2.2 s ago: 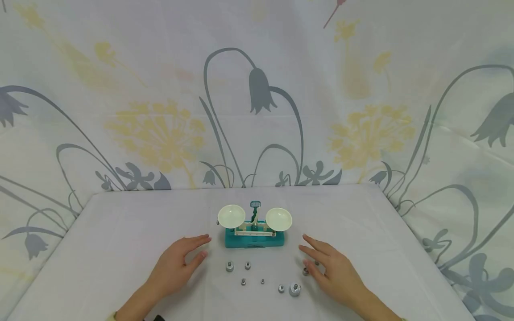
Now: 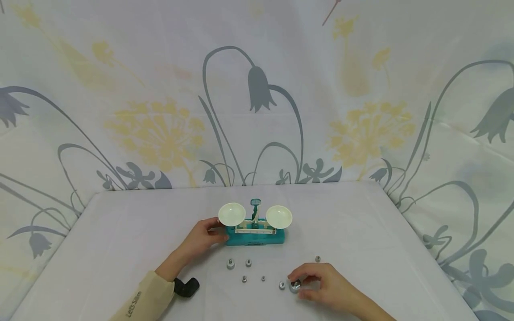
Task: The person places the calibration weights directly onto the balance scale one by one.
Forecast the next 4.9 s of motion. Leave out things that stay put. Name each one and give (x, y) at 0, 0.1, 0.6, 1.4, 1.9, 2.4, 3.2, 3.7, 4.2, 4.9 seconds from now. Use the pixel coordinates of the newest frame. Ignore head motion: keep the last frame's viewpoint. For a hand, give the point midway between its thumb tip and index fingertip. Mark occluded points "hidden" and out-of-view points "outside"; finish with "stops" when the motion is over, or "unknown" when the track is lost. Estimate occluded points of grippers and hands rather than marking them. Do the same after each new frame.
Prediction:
large silver calibration weight: (296, 286) (296, 286) (295, 287) (295, 286) (296, 286) (299, 278) (302, 257) (298, 243) (294, 229) (287, 217)
right hand: (295, 285) (295, 285) (295, 286) (295, 286) (295, 285) (297, 277) (301, 255) (297, 241) (294, 227) (287, 216)

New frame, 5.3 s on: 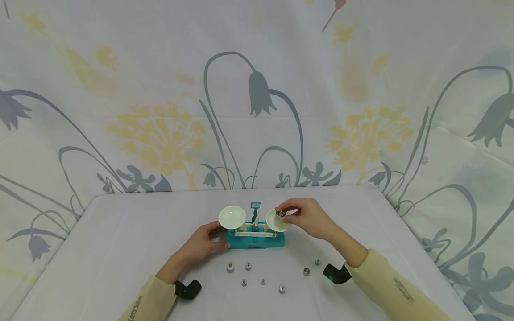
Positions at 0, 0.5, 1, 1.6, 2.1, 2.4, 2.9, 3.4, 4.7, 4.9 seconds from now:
right hand: (281, 215) (275, 219) (275, 220) (275, 219) (281, 214) (287, 215) (300, 228) (303, 247) (306, 272) (306, 272)

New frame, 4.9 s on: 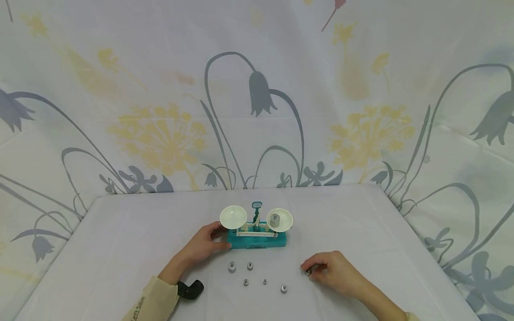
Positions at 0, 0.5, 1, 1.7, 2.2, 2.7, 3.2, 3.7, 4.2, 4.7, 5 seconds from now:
medium silver calibration weight: (308, 271) (309, 272) (309, 268) (308, 251) (303, 238) (298, 226) (289, 219) (284, 214) (281, 215) stops
right hand: (308, 272) (308, 274) (309, 269) (308, 250) (302, 237) (298, 226) (290, 219) (285, 213) (281, 214) stops

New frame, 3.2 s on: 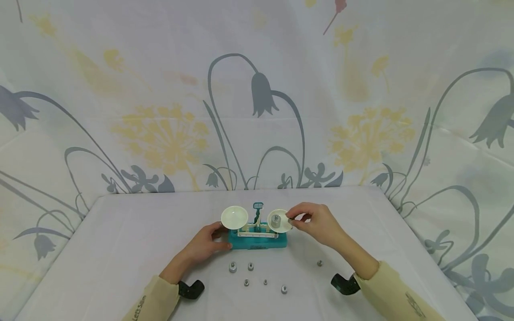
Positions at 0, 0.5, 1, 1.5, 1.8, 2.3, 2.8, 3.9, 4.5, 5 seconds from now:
right hand: (291, 219) (286, 214) (282, 214) (281, 217) (281, 217) (281, 215) (285, 212) (311, 221) (319, 231) (321, 242)

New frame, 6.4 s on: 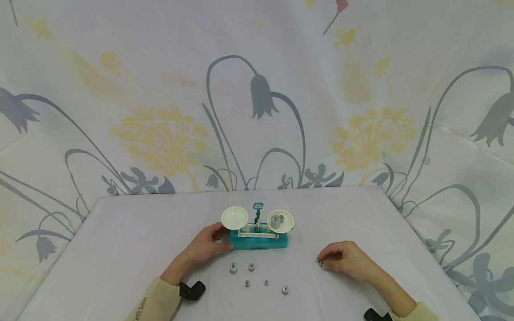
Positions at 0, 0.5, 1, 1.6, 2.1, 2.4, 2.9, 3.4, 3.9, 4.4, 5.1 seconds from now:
small silver calibration weight: (321, 264) (321, 264) (322, 263) (324, 259) (321, 255) (319, 252) (312, 241) (302, 234) (293, 226) (283, 224) (282, 226)
right hand: (322, 262) (321, 263) (322, 262) (323, 258) (322, 254) (320, 251) (312, 242) (302, 233) (294, 226) (286, 223) (286, 226)

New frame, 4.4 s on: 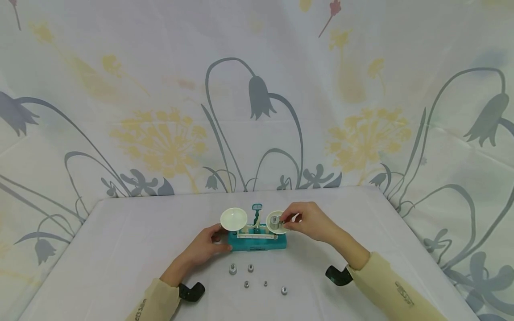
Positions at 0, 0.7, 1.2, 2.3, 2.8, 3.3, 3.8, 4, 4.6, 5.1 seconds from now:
right hand: (285, 224) (284, 226) (284, 226) (296, 217) (300, 226) (298, 249) (287, 282) (284, 290) stops

